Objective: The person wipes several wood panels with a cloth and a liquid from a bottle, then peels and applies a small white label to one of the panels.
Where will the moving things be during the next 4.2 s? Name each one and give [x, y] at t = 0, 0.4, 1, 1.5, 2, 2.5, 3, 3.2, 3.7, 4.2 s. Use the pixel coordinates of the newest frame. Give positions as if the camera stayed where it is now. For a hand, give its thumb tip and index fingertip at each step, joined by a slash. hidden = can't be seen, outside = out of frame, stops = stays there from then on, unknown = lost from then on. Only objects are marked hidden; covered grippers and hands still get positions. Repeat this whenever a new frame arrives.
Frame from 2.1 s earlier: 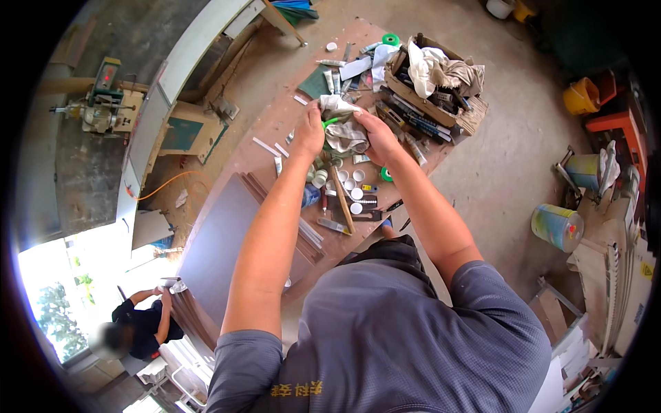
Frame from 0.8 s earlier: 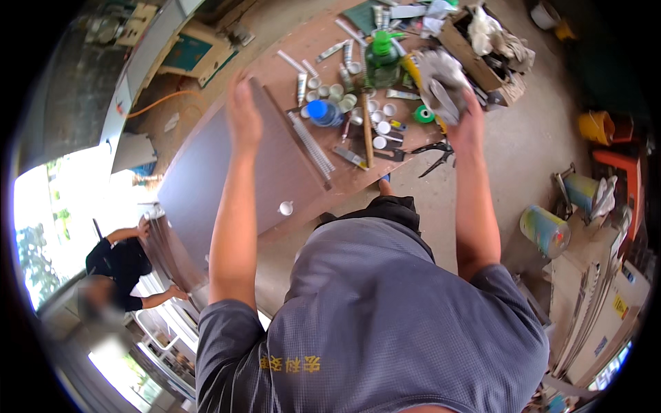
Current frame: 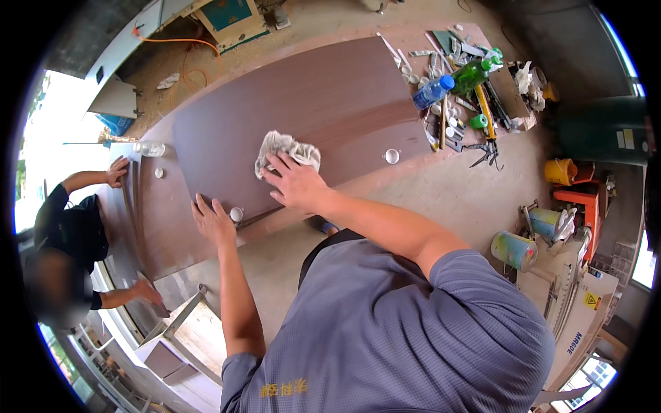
off-white wiping cloth: [286, 154] [314, 105] [245, 119] [279, 72] [365, 44] [210, 98] [186, 103] [207, 202] [224, 205] [293, 175]
wide brown wood panel: [299, 126] [284, 132] [292, 127] [297, 130] [281, 135] [281, 127] [289, 132] stops
left hand: [213, 199]/[196, 194] [200, 207]/[187, 204] [205, 213]/[191, 206] [204, 217]/[190, 209] [208, 221]/[194, 211] [216, 213]/[198, 204] [226, 232]/[218, 222] [212, 239]/[213, 229] [190, 255]/[197, 241] [183, 246]/[187, 232]
right hand: [274, 197]/[266, 172] [282, 136]/[291, 104] [224, 154]/[227, 122] [255, 97]/[268, 66] [340, 48]/[364, 34] [189, 125]/[195, 91] [176, 129]/[171, 102] [216, 240]/[194, 215] [235, 246]/[210, 219] [294, 215]/[283, 178]

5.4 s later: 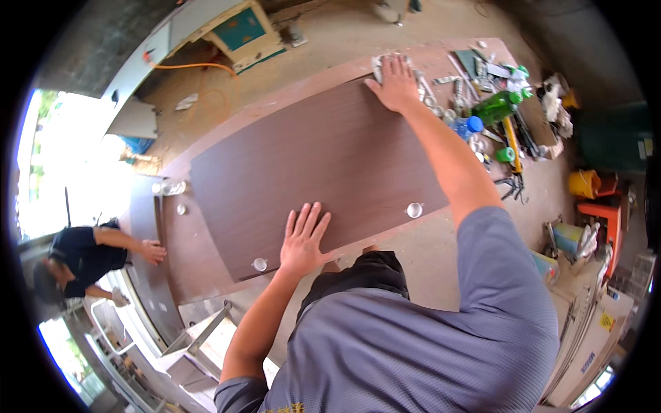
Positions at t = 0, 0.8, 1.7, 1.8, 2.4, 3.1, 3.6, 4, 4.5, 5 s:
off-white wiping cloth: [393, 70] [524, 204] [413, 162] [412, 159] [395, 161] [268, 156] [311, 102] [232, 150] [221, 145] [222, 217]
wide brown wood panel: [315, 178] [308, 205] [305, 180] [305, 180] [311, 179] [307, 181] [308, 178] [305, 178] [291, 185] [294, 185]
left hand: [334, 251]/[327, 212] [284, 283]/[298, 248] [246, 139]/[234, 120] [243, 148]/[232, 128] [241, 275]/[240, 266] [236, 254]/[230, 245] [245, 259]/[233, 251] [246, 259]/[233, 254] [246, 252]/[234, 248] [240, 279]/[242, 268]
right hand: [368, 79]/[388, 56] [537, 218]/[528, 202] [395, 170]/[404, 143] [391, 167]/[401, 140] [353, 163]/[370, 137] [250, 165]/[256, 136] [279, 113]/[292, 88] [216, 167]/[220, 143] [211, 162]/[206, 136] [227, 243]/[210, 224]

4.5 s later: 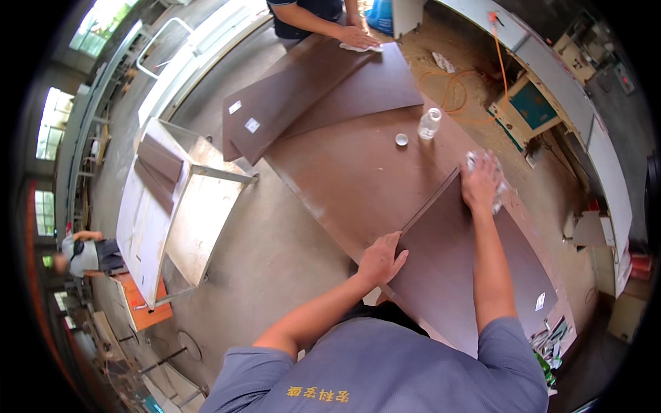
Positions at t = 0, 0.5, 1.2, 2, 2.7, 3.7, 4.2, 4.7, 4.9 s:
off-white wiping cloth: [486, 179] [432, 212] [413, 262] [454, 306] [517, 336] [458, 364] [390, 376] outside [282, 407]
wide brown wood panel: [470, 263] [470, 266] [479, 275] [480, 286] [488, 281] [452, 275] [426, 316] outside outside
left hand: [405, 252]/[397, 231] [359, 243]/[364, 235] [396, 243]/[395, 225] [410, 243]/[413, 215] [392, 239]/[403, 218] [357, 209]/[361, 200] unknown
right hand: [467, 169]/[487, 156] [401, 223]/[413, 194] [380, 276]/[392, 247] [423, 300]/[452, 290] [508, 324]/[527, 323] [451, 361]/[461, 367] [414, 384]/[407, 373] outside outside/[286, 411]

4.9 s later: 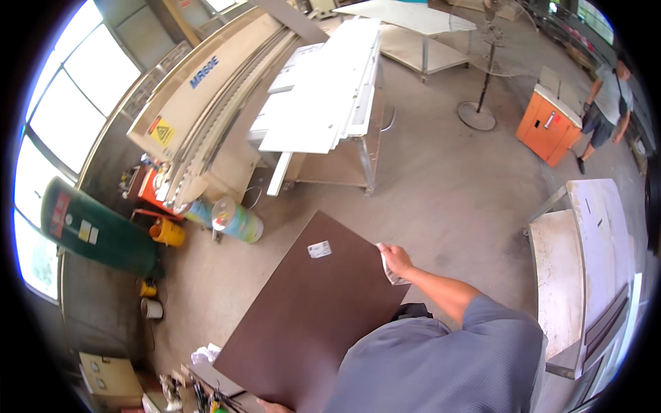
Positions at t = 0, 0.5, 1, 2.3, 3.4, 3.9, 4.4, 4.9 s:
off-white wiping cloth: [391, 268] [406, 218] [379, 162] [370, 290] [333, 179] [394, 291] [431, 374] [544, 353]
wide brown wood panel: [308, 315] [310, 204] [304, 139] [328, 119] [319, 131] [441, 187] [529, 293] [573, 281]
right hand: [378, 246]/[380, 256] [410, 191]/[409, 201] [380, 141]/[383, 151] [389, 285]/[380, 276] [333, 158]/[329, 165] [402, 275]/[404, 272] [451, 374]/[444, 368] [558, 350]/[552, 350]

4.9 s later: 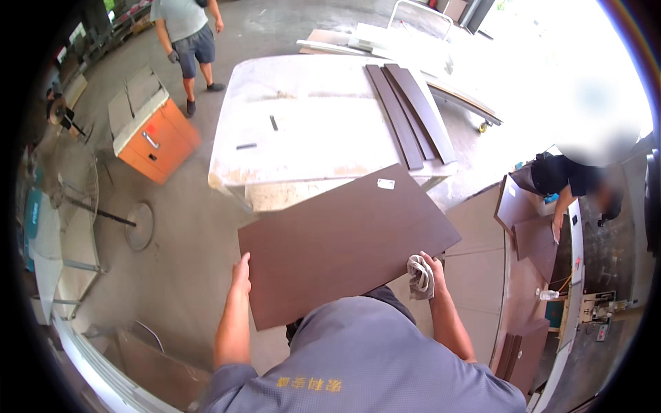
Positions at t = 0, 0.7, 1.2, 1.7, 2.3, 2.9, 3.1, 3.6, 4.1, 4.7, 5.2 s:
off-white wiping cloth: [419, 277] [408, 171] [376, 147] [444, 241] [446, 320] [468, 384] [471, 400] outside outside outside outside
wide brown wood panel: [341, 246] [356, 147] [309, 124] [314, 126] [334, 128] stops
left hand: [247, 251]/[253, 254] [278, 250]/[284, 255] [301, 206]/[306, 213] [313, 196]/[316, 201] [363, 220]/[356, 226] [475, 375]/[475, 370] [477, 394]/[485, 384] outside outside outside outside
right hand: [422, 251]/[418, 258] [396, 151]/[391, 156] [365, 130]/[361, 139] [444, 224]/[434, 227] [466, 314]/[456, 301] [478, 398]/[479, 380] outside/[479, 397] outside outside outside outside

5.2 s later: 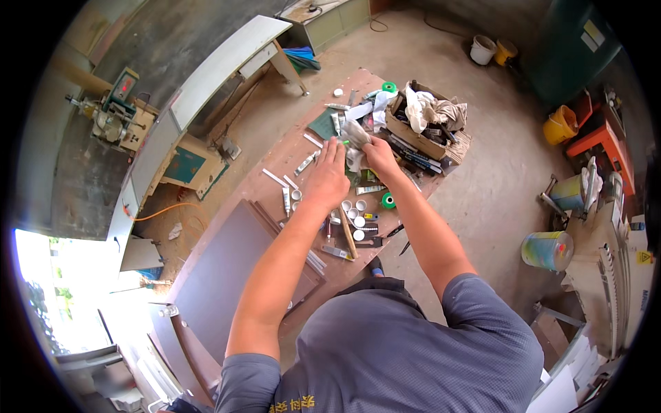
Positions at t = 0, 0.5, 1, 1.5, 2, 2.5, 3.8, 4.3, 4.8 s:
off-white wiping cloth: [356, 142] [358, 147] [367, 154] [334, 256] [319, 266] [268, 247] [253, 197] [186, 288] [180, 291]
left hand: [343, 175]/[340, 145] [346, 183]/[341, 149] [351, 187]/[342, 149] [240, 311]/[223, 304] [225, 326]/[214, 316] [223, 325]/[211, 315] [227, 351]/[215, 345] [235, 357]/[238, 358] [237, 362]/[239, 356]
right hand: [366, 148]/[357, 144] [365, 141]/[357, 138] [378, 143]/[367, 144] [338, 257]/[334, 244] [302, 290]/[297, 261] [257, 267]/[248, 244] [242, 218]/[251, 191] [188, 303]/[179, 282] [194, 314]/[182, 300]

